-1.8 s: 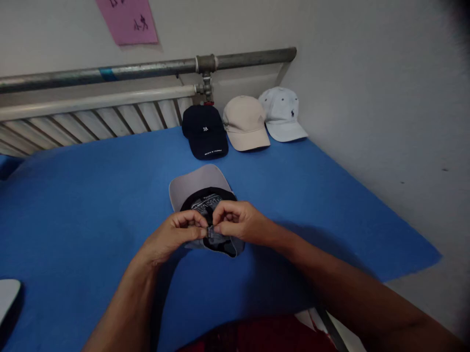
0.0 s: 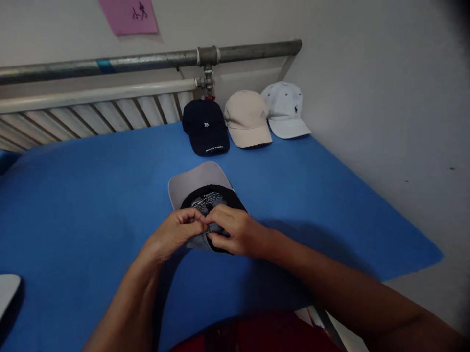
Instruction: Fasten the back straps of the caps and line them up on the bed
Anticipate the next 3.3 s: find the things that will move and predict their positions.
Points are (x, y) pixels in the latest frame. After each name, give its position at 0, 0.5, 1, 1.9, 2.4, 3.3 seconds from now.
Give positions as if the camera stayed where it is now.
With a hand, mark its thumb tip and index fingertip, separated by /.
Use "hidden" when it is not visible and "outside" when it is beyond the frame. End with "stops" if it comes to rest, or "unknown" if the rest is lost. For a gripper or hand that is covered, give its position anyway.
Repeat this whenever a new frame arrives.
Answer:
left hand: (209, 226)/(206, 228) (202, 216)/(200, 217) (208, 225)/(204, 228) (204, 237)/(204, 236) (207, 231)/(205, 231) (205, 225)/(207, 220)
right hand: (212, 233)/(203, 227) (211, 230)/(207, 222) (213, 231)/(206, 225) (219, 237)/(204, 227) (219, 230)/(214, 226) (209, 238)/(205, 228)

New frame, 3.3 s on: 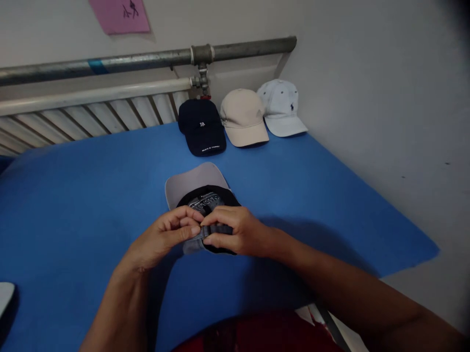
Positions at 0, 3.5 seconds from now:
gray "Always" baseball cap: (201, 205) (182, 245)
right hand: (206, 240)/(201, 230) (217, 216)/(216, 215)

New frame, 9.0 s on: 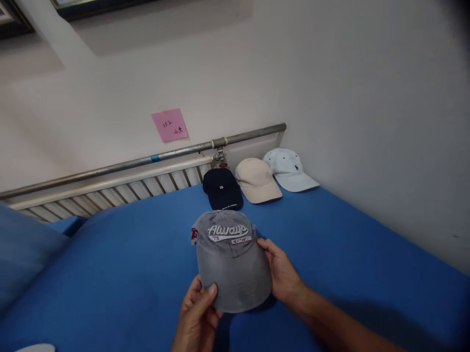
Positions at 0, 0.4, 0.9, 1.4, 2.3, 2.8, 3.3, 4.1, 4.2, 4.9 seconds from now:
gray "Always" baseball cap: (230, 257) (182, 221) (190, 189) (190, 197) (192, 200) stops
white CK baseball cap: (35, 348) (35, 348) (35, 348) (35, 348) (35, 348) (35, 348) outside (245, 300) (254, 291) (223, 281)
left hand: (217, 284)/(211, 272) (156, 238)/(155, 227) (178, 203)/(177, 197) (179, 213)/(179, 207) (181, 216)/(179, 215) (167, 248)/(166, 245) outside (195, 333)/(218, 313) (204, 332)/(227, 311) (177, 252)/(173, 231)
right hand: (253, 240)/(247, 241) (248, 242)/(244, 246) (245, 246)/(242, 249) (243, 255)/(240, 255) (242, 266)/(236, 262) (240, 268)/(235, 266) (230, 272)/(230, 272) (251, 248)/(237, 251) (252, 265)/(238, 248) (259, 244)/(249, 245)

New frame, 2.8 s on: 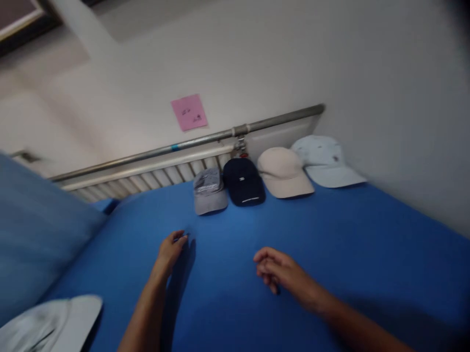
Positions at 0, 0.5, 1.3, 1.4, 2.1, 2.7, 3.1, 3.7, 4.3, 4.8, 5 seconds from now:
white CK baseball cap: (50, 328) outside (250, 285) (262, 284) (239, 273) (260, 270) (263, 277) (251, 270) (251, 272) (249, 285) (249, 285)
left hand: (188, 234)/(188, 231) (82, 348)/(68, 331) (215, 324)/(240, 313) (225, 325)/(250, 312) (198, 242)/(195, 221) (223, 265)/(237, 246) (234, 289)/(234, 292) (233, 260)/(231, 263) (224, 260)/(223, 260) (226, 273)/(231, 270) (229, 274)/(232, 271)
right hand: (264, 266)/(258, 263) (253, 269)/(252, 268) (280, 250)/(262, 249) (280, 267)/(263, 246) (290, 245)/(277, 245) (284, 234)/(279, 237) (277, 235)/(275, 236) (289, 327)/(278, 313) (267, 312)/(270, 320) (269, 277)/(266, 256) (265, 278)/(254, 252)

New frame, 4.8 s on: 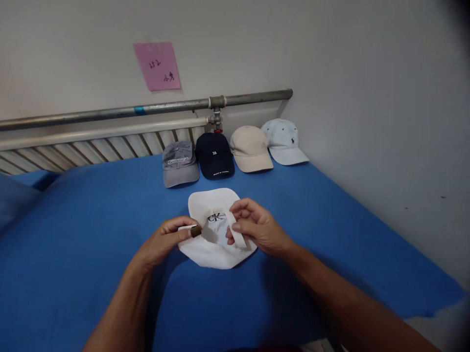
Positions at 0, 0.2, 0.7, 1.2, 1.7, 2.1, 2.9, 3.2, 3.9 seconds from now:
white CK baseball cap: (217, 229) (216, 230) (222, 234) (224, 237) (228, 238) (228, 238) (232, 240) stops
left hand: (195, 230)/(199, 229) (197, 231)/(200, 229) (205, 231)/(201, 229) (206, 228)/(202, 230) (210, 230)/(207, 231) (211, 231)/(208, 231) (213, 237)/(209, 237) (214, 236)/(211, 240) (213, 246)/(212, 247)
right hand: (232, 226)/(231, 211) (229, 229)/(221, 210) (216, 230)/(220, 233) (216, 235)/(219, 238) (214, 235)/(216, 239) (219, 239)/(220, 232) (222, 239)/(224, 230) (216, 243)/(220, 239) (220, 242)/(222, 245)

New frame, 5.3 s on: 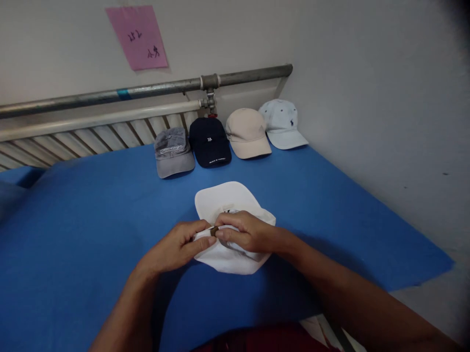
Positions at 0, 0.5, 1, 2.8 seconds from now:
white CK baseball cap: (231, 229) (231, 230) (228, 231) (182, 252)
left hand: (215, 238)/(214, 244) (214, 235)/(212, 245) (203, 231)/(204, 240) unknown
right hand: (218, 233)/(219, 237) (218, 232)/(227, 239) (226, 228)/(224, 228) (217, 213)/(216, 212)

